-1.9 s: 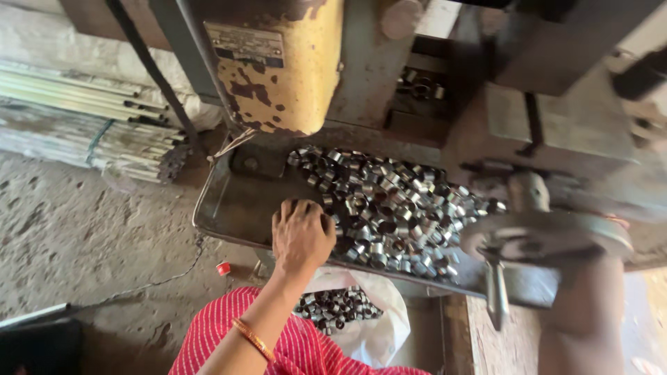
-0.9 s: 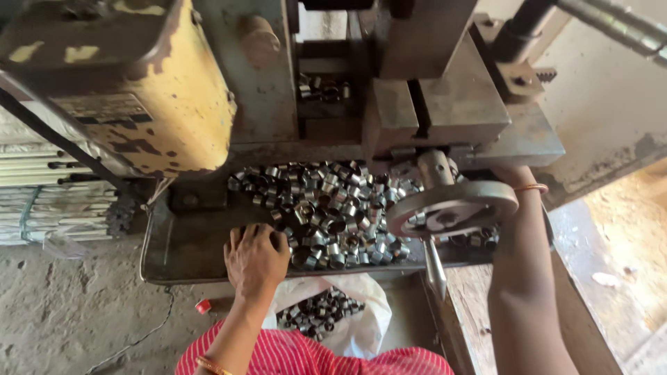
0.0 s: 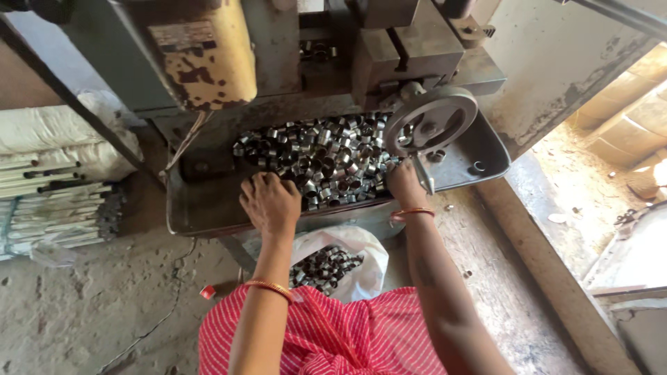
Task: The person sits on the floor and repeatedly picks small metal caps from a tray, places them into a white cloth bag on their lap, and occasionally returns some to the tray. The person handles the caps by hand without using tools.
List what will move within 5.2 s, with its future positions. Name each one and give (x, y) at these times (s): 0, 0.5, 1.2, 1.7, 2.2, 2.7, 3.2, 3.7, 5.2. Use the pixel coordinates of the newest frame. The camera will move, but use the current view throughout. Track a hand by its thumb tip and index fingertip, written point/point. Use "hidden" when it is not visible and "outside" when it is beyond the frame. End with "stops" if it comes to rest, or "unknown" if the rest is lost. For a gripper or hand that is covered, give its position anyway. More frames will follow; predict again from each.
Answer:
handful of metal caps: hidden hidden hidden (416, 164) (390, 238) (374, 274) (371, 286) (357, 283) (364, 280)
handful of metal caps: hidden hidden hidden hidden hidden (252, 182) (280, 192) (331, 257) (326, 256)
left hand: (282, 180)/(274, 181) (280, 182)/(271, 183) (284, 177)/(275, 179) (303, 177)/(276, 179) (304, 186)/(271, 175) (231, 167)/(246, 171) (268, 187)/(274, 185) (319, 248)/(327, 243) (334, 252)/(321, 246)
right hand: (391, 163)/(406, 161) (442, 153)/(461, 150) (374, 164)/(407, 153) (423, 143)/(417, 147) (418, 209)/(386, 210) (376, 254)/(362, 250) (374, 263)/(359, 261) (355, 259)/(345, 252) (379, 257)/(359, 255)

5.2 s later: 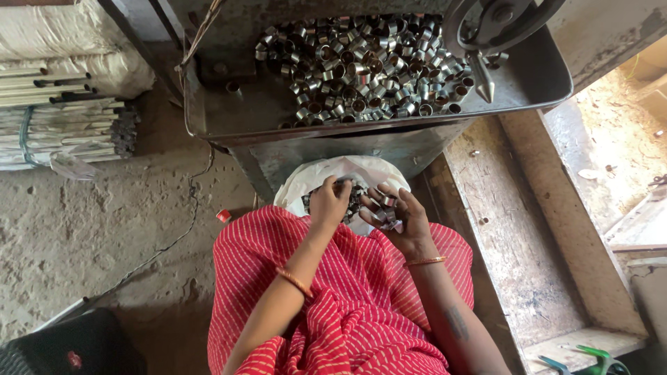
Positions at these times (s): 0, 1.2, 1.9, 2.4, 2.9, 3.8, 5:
handful of metal caps: hidden hidden (264, 90) (327, 144) (333, 173) hidden hidden
handful of metal caps: hidden hidden (432, 83) (430, 91) (388, 147) (386, 179) hidden
left hand: (352, 185)/(338, 180) (303, 129)/(286, 111) (257, 99)/(258, 70) (318, 131)/(323, 111) (326, 154)/(338, 154) (315, 106)/(299, 94) (244, 77)/(248, 63)
right hand: (403, 188)/(380, 186) (384, 126)/(411, 87) (418, 95)/(434, 77) (442, 84)/(437, 92) (398, 142)/(390, 136) (415, 174)/(383, 164) (396, 107)/(432, 74)

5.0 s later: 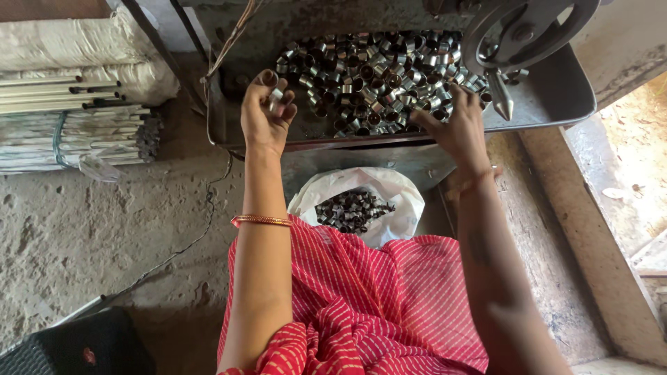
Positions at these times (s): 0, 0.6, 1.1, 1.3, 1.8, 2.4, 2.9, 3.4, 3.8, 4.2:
handful of metal caps: (274, 94) (313, 112) (347, 180) (351, 187) hidden hidden hidden hidden hidden hidden
handful of metal caps: hidden (434, 102) (387, 172) (369, 172) hidden hidden hidden hidden hidden hidden
handful of metal caps: hidden hidden hidden hidden hidden hidden hidden hidden (309, 94) (320, 102)
handful of metal caps: hidden hidden hidden hidden hidden hidden hidden (465, 90) (492, 97) (452, 111)
left hand: (269, 84)/(274, 71) (302, 89)/(312, 86) (346, 155)/(359, 156) (341, 161)/(360, 162) (320, 112)/(317, 111) (349, 113)/(315, 87) (344, 135)/(333, 112) (327, 128)/(327, 113) (307, 87)/(307, 80) (302, 86)/(316, 85)
right hand: (416, 119)/(453, 87) (433, 80)/(429, 79) (372, 150)/(369, 145) (368, 154)/(364, 147) (447, 111)/(449, 110) (437, 101)/(457, 88) (429, 113)/(455, 90) (453, 94)/(472, 82) (511, 81)/(496, 76) (461, 84)/(454, 84)

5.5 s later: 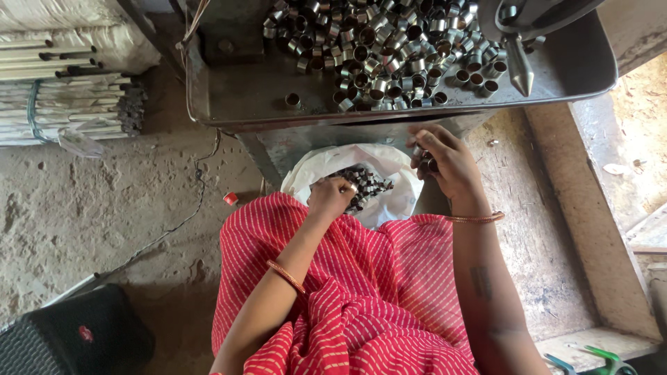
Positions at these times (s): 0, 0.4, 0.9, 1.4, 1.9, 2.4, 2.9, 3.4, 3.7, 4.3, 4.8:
handful of metal caps: hidden hidden hidden hidden (329, 114) (351, 177) (359, 179) hidden hidden hidden hidden
handful of metal caps: hidden hidden hidden hidden hidden hidden hidden hidden hidden (316, 79) (352, 129)
left hand: (353, 189)/(350, 188) (362, 175)/(348, 167) (329, 95)/(311, 81) (323, 97)/(320, 91) (323, 107)/(328, 98) (333, 162)/(353, 167) (332, 165)/(363, 162) (341, 96)/(324, 77) (353, 117)/(333, 84) (320, 75)/(318, 52) (337, 116)/(355, 101)
right hand: (421, 134)/(413, 132) (485, 80)/(492, 80) (490, 87)/(503, 68) (502, 79)/(499, 60) (504, 69)/(497, 68) (358, 168)/(357, 150) (372, 138)/(359, 130) (447, 83)/(485, 48) (419, 112)/(445, 65) (426, 95)/(454, 75) (431, 101)/(419, 94)

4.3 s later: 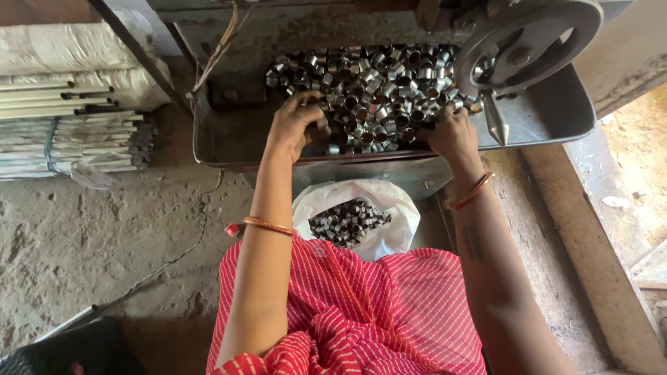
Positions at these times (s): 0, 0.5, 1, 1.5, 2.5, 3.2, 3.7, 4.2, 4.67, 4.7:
handful of metal caps: (317, 117) (349, 165) (344, 194) hidden hidden hidden hidden hidden hidden hidden
handful of metal caps: hidden (417, 143) (375, 185) hidden hidden hidden hidden hidden hidden hidden
handful of metal caps: hidden hidden hidden hidden (322, 111) (312, 118) (316, 124) (338, 206) (337, 219) (337, 219)
handful of metal caps: hidden hidden hidden hidden (450, 113) (424, 204) (407, 238) (399, 241) (394, 247) (394, 246)
left hand: (321, 113)/(319, 92) (335, 153)/(352, 139) (350, 194)/(352, 178) (362, 152)/(356, 145) (319, 111)/(319, 95) (304, 120)/(307, 100) (297, 121)/(313, 108) (338, 208)/(349, 197) (342, 223)/(328, 217) (343, 223)/(328, 218)
right hand: (422, 129)/(448, 112) (424, 138)/(412, 132) (365, 189)/(364, 176) (441, 132)/(446, 118) (453, 111)/(451, 94) (433, 198)/(418, 184) (415, 236)/(400, 222) (408, 240)/(393, 226) (402, 239)/(388, 230) (402, 238)/(388, 229)

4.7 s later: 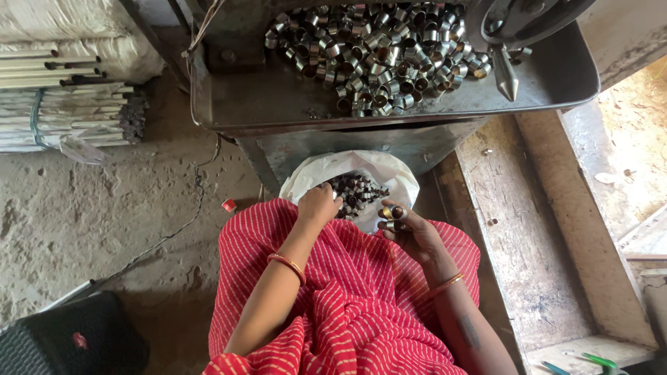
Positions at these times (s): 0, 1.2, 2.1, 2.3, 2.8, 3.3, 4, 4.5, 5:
handful of metal caps: hidden hidden hidden hidden (315, 91) (351, 172) (357, 180) hidden hidden
handful of metal caps: hidden hidden hidden (432, 77) (416, 131) (384, 149) (376, 167) hidden hidden
left hand: (339, 198)/(325, 193) (349, 185)/(349, 185) (350, 106)/(347, 81) (340, 96)/(349, 82) (306, 90)/(302, 75) (337, 164)/(341, 150) (358, 180)/(358, 167) (349, 129)/(349, 122) (331, 105)/(332, 86)
right hand: (399, 209)/(385, 202) (407, 170)/(400, 164) (428, 86)/(432, 62) (437, 74)/(440, 62) (426, 125)/(416, 112) (390, 148)/(384, 133) (373, 169)/(365, 155) (450, 73)/(452, 55) (443, 86)/(442, 72)

